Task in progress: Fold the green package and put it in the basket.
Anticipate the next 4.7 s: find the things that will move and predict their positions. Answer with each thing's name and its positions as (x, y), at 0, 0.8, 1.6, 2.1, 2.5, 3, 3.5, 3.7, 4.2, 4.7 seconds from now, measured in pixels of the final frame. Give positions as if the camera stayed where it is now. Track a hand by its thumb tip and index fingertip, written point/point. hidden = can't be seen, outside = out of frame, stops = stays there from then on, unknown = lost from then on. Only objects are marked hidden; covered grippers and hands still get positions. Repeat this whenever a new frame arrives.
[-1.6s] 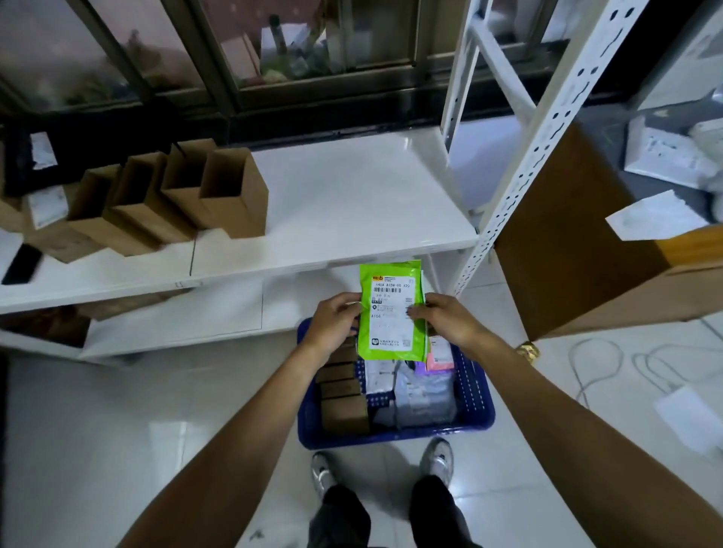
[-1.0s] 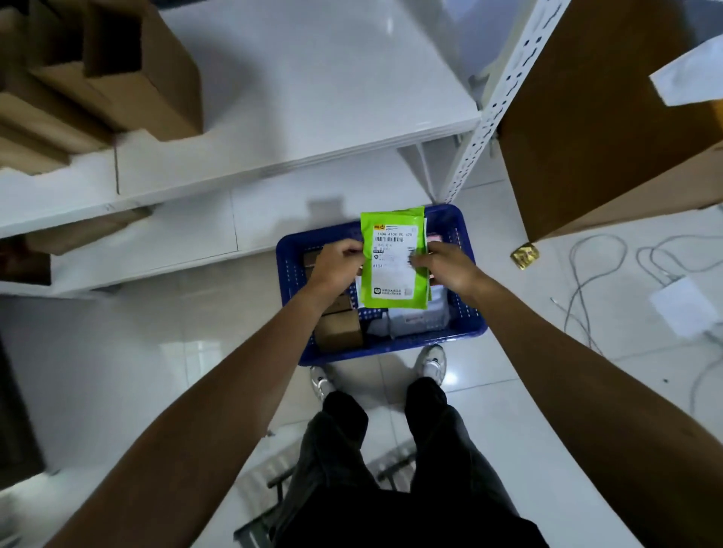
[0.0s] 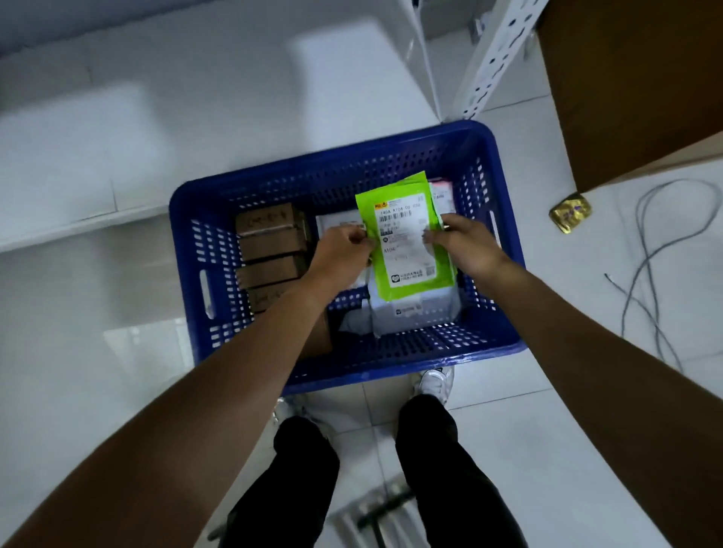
green package with white label: (406, 238) (430, 217) (435, 202) (438, 201) (441, 197) (446, 190) (448, 195) (444, 197) (428, 197) (401, 168)
left hand: (372, 240)/(376, 248) (406, 228)/(407, 233) (415, 200)/(409, 207) (436, 225)/(434, 189) (431, 228)/(437, 189) (432, 234)/(432, 181) (441, 231)/(432, 179) (437, 239)/(424, 185) (399, 209)/(392, 188) (357, 194)/(364, 190)
right hand: (426, 237)/(420, 227) (450, 220)/(444, 213) (444, 231)/(445, 202) (443, 242)/(435, 209) (439, 241)/(443, 208) (440, 238)/(444, 205) (439, 240)/(446, 204) (429, 242)/(444, 205) (425, 212)/(430, 186) (393, 187)/(387, 203)

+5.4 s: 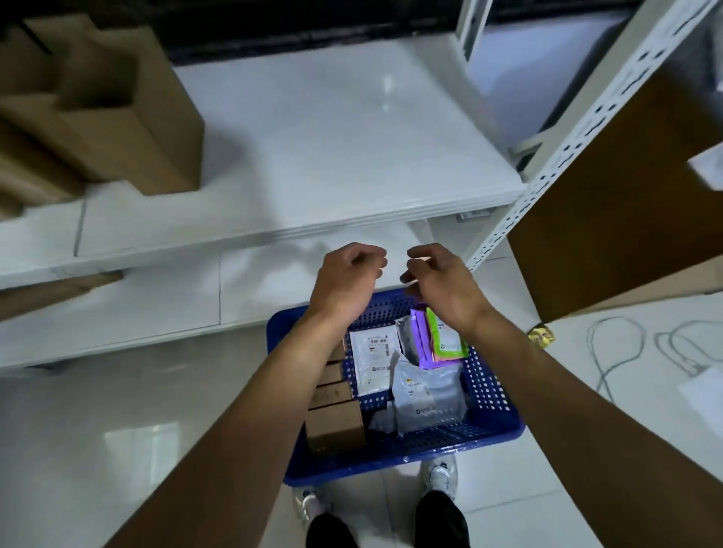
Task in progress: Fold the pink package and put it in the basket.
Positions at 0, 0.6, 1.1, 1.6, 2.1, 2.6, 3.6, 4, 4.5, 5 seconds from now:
left hand: (378, 252)/(389, 252) outside unknown
right hand: (412, 259)/(404, 254) outside unknown

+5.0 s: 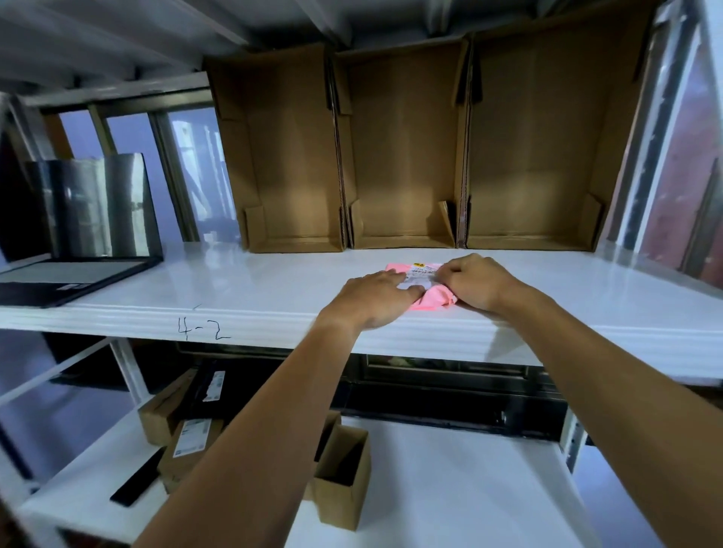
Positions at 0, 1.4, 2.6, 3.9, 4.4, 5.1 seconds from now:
pink package with white label: (420, 285) (417, 285) (418, 294) (403, 296) (404, 290) (415, 288)
left hand: (421, 283)/(408, 269) (419, 279)/(404, 288) (426, 285)/(408, 270) (382, 280)/(380, 272) (403, 280)/(402, 270) (425, 291)/(401, 272)
right hand: (438, 270)/(434, 283) (429, 244)/(425, 269) (437, 288)/(426, 295) (422, 278)/(400, 264) (416, 291)/(402, 276) (448, 261)/(440, 249)

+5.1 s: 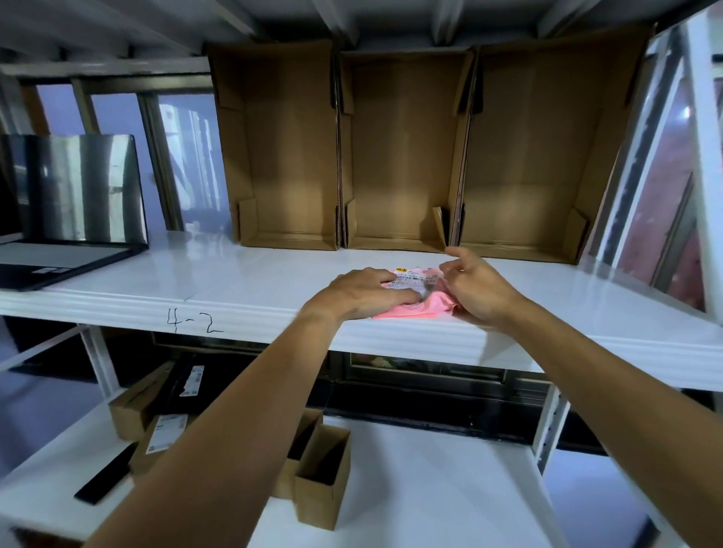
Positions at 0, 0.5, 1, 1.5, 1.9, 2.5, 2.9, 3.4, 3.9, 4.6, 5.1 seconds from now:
pink package with white label: (413, 292) (410, 297) (409, 298) (411, 292) (414, 292) (407, 291) (400, 304) (411, 329) (416, 341) (429, 382) (445, 495)
left hand: (423, 295)/(397, 275) (413, 289)/(398, 283) (418, 285)/(401, 271) (421, 287)/(400, 271) (415, 281)/(398, 273) (394, 286)/(371, 286) (395, 294)/(363, 283) (404, 320)/(363, 306) (396, 321)/(375, 298) (381, 381)/(376, 354) (397, 508)/(403, 518)
right hand: (445, 267)/(437, 255) (404, 272)/(395, 290) (406, 280)/(400, 279) (409, 294)/(404, 284) (420, 290)/(415, 281) (432, 281)/(431, 286) (431, 292)/(436, 297) (440, 302)/(445, 285) (456, 335)/(478, 338) (470, 405)/(461, 404) (490, 531)/(488, 533)

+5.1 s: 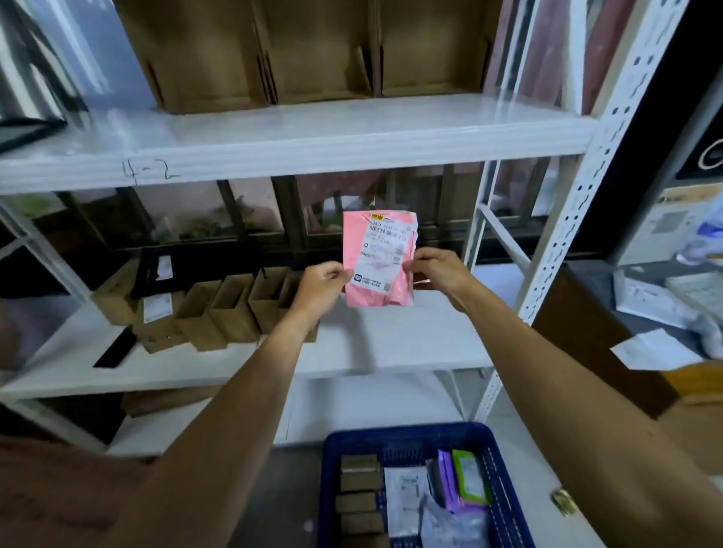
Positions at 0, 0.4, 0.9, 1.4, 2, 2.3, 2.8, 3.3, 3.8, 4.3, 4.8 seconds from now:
pink package with white label: (378, 259) (398, 321) (419, 402) (437, 446) (449, 467) (452, 469) (463, 467) (467, 463) (466, 468) (463, 470) (461, 473)
left hand: (348, 275)/(353, 280) (367, 331)/(371, 334) (389, 406)/(392, 411) (411, 451)/(414, 452) (429, 465)/(429, 467) (435, 466)/(433, 471) (445, 471)/(448, 469) (452, 472)/(455, 472) (449, 469)/(448, 473) (464, 472)/(468, 454) (470, 482)/(465, 459)
right hand: (408, 271)/(406, 271) (424, 336)/(430, 335) (443, 414)/(442, 413) (459, 450)/(459, 455) (461, 468)/(462, 476) (469, 479)/(468, 487) (482, 479)/(479, 476) (476, 480)/(482, 472) (464, 490)/(471, 469) (471, 486)/(478, 466) (470, 493)/(477, 470)

